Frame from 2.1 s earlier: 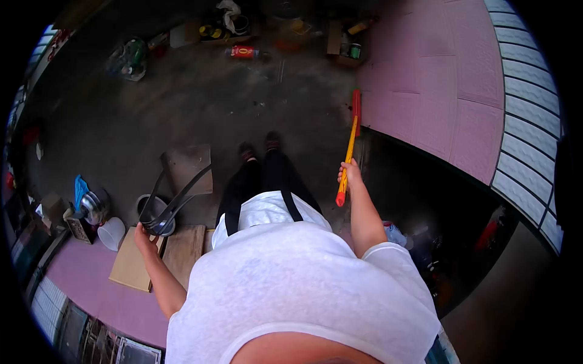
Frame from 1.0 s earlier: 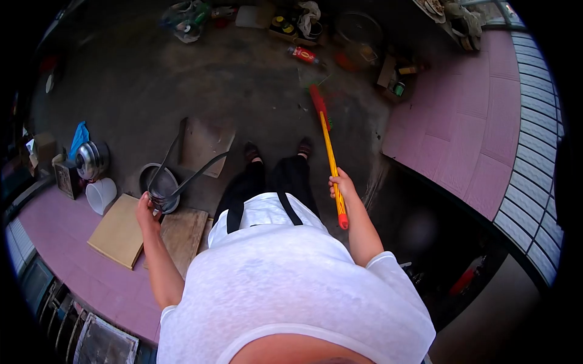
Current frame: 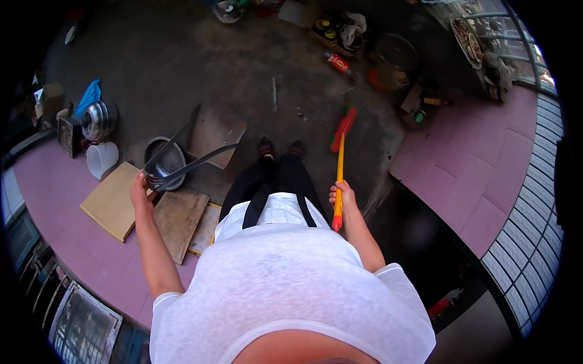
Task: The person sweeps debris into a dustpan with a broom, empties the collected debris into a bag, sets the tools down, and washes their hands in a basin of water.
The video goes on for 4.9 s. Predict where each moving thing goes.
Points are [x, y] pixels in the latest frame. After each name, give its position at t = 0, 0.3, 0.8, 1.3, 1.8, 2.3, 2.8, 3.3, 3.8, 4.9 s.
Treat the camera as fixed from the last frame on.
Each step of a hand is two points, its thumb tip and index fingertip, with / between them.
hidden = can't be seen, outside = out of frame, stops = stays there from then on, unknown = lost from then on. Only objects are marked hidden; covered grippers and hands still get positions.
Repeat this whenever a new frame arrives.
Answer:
red broom with yellow handle: [342, 157] [295, 136] [289, 124] [225, 105] [230, 96] [183, 76] [168, 17] [142, 5] outside hidden
long-handled metal dustpan: [216, 138] [207, 110] [194, 86] [192, 79] [171, 83] [159, 84] [116, 76] [67, 66] [51, 57] hidden
left hand: [141, 173]/[143, 169] [145, 142]/[144, 135] [197, 104]/[192, 91] [196, 95]/[192, 89] [180, 95]/[176, 103] [146, 100]/[146, 110] [91, 106]/[98, 114] [57, 88]/[62, 89] [38, 85]/[41, 84] unknown
right hand: [336, 183]/[338, 176] [298, 169]/[300, 160] [283, 158]/[296, 149] [245, 143]/[246, 134] [231, 130]/[246, 119] [208, 110]/[217, 100] [192, 24]/[201, 21] outside outside unknown

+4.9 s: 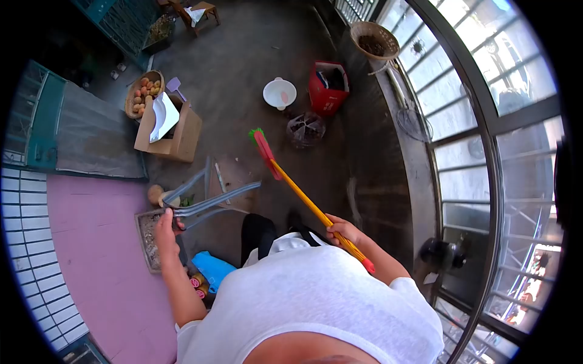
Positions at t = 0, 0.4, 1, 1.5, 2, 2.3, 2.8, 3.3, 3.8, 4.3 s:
red broom with yellow handle: [303, 197] [264, 97] [268, 48] [259, 48] [280, 46] stops
long-handled metal dustpan: [228, 186] [202, 74] outside outside [322, 10] [331, 17] [335, 19] [334, 19] [331, 20] [328, 21]
left hand: [169, 209]/[177, 215] [162, 85]/[166, 91] outside outside outside outside outside outside unknown
right hand: [330, 229]/[326, 215] [283, 127]/[284, 123] [268, 57]/[274, 64] [246, 55]/[256, 61] [263, 60]/[270, 64] [269, 62]/[276, 66] stops

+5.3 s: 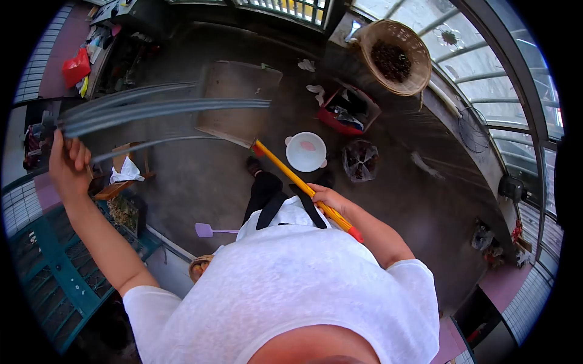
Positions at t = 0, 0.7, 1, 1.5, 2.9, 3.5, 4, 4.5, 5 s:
red broom with yellow handle: [287, 171] [295, 106] [285, 93] [270, 80] [236, 95] [234, 95] [220, 110] [201, 104] [211, 88]
long-handled metal dustpan: [237, 103] [146, 121] [161, 95] [171, 55] [164, 65] [161, 73] [174, 72] [183, 70] [178, 70]
left hand: [58, 131]/[67, 144] [85, 136]/[87, 145] [84, 114]/[87, 121] [101, 74]/[102, 80] [131, 79]/[130, 83] [137, 86]/[138, 85] [154, 83]/[155, 82] [176, 89]/[178, 87] [165, 83]/[166, 83]
right hand: [314, 200]/[307, 184] [292, 138]/[301, 126] [282, 145]/[294, 132] [251, 123]/[267, 113] [219, 129]/[235, 123] [210, 128]/[228, 123] [195, 141]/[211, 140] [178, 135]/[195, 133] [185, 122]/[204, 114]

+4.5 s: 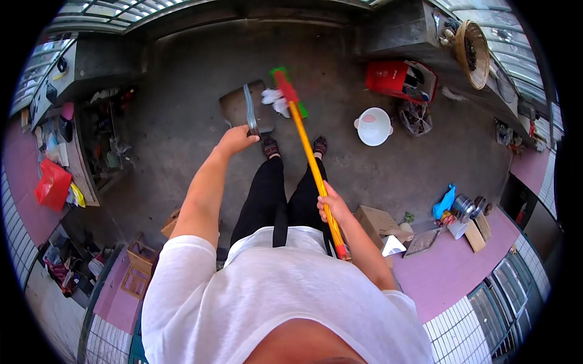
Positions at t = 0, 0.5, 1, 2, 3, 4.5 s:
red broom with yellow handle: [306, 144] [318, 121] [290, 149] [371, 54] stops
long-handled metal dustpan: [245, 108] [236, 113] [233, 117] [274, 124] [281, 102] [206, 96]
red rectangular trash bag: [402, 81] [402, 81] [402, 81] [402, 81] [384, 79] [331, 24]
blue and silver foil snack packet: [415, 93] [415, 93] [415, 93] [415, 93] [409, 93] [341, 43]
left hand: [258, 139]/[251, 133] [234, 140]/[227, 136] [220, 146]/[215, 142] [210, 182]/[211, 189] [206, 165]/[210, 172] [148, 160]/[152, 164]
right hand: [321, 199]/[327, 182] [326, 181]/[333, 159] [326, 208]/[324, 186] [413, 58]/[399, 57] [401, 93]/[401, 95] [311, 30]/[311, 27]

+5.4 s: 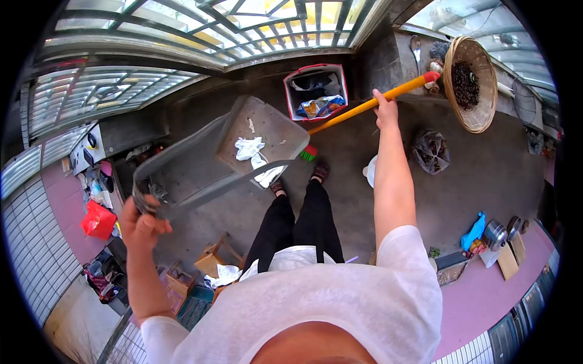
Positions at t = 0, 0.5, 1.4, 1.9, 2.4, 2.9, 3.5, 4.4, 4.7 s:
red broom with yellow handle: [357, 110] [347, 180] [374, 106] stops
long-handled metal dustpan: [261, 141] [306, 151] [252, 139] [254, 143] [248, 153] [247, 153] [283, 174] [375, 189] [351, 185]
blue and silver foil snack packet: [320, 106] [320, 106] [320, 106] [320, 106] [311, 103] [329, 130] [388, 183] [396, 234] [393, 237]
left hand: [145, 218]/[153, 203] [157, 141]/[164, 152] [182, 216]/[184, 221] [196, 222]/[197, 227] [196, 226]/[200, 231] [188, 240]/[191, 242] [195, 242]/[197, 236] outside outside/[396, 13]
right hand: [376, 91]/[380, 90] [371, 192]/[369, 189] [367, 117]/[371, 117] [329, 96]/[330, 94] [330, 100]/[332, 97] [366, 153]/[367, 144] [430, 237]/[437, 234] [415, 252]/[416, 251] [412, 255]/[412, 254]

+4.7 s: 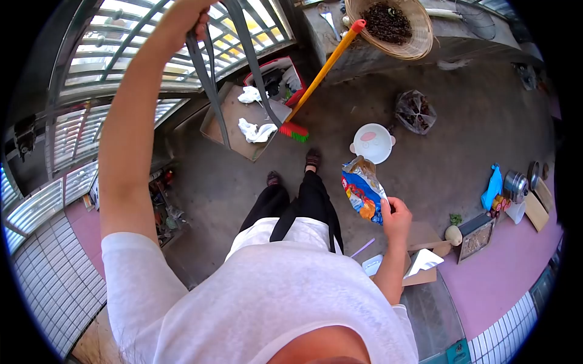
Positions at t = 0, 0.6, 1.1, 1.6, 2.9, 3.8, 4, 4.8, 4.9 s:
red broom with yellow handle: [321, 76] [321, 76] [321, 76] [321, 76] [321, 76] [321, 76] [314, 86] [299, 100] [299, 100]
long-handled metal dustpan: [242, 123] [230, 123] [240, 121] [250, 121] [269, 136] [245, 142] [227, 155] [169, 193] [175, 194]
blue and silver foil snack packet: [363, 189] [358, 186] [354, 189] [347, 174] [359, 158] [320, 113] stops
left hand: outside/[204, 13] [215, 4]/[198, 24] outside/[163, 22] [150, 60]/[144, 84] [177, 158]/[179, 164] [167, 196]/[173, 195] [159, 213]/[164, 215] [145, 238]/[148, 241] [148, 233]/[150, 237]
right hand: [385, 201]/[387, 201] [380, 196]/[382, 196] [374, 198]/[377, 198] [367, 183]/[369, 183] [367, 160]/[367, 163] [311, 93]/[307, 82] [314, 71]/[315, 70] [321, 128]/[324, 122] [324, 140]/[336, 125]

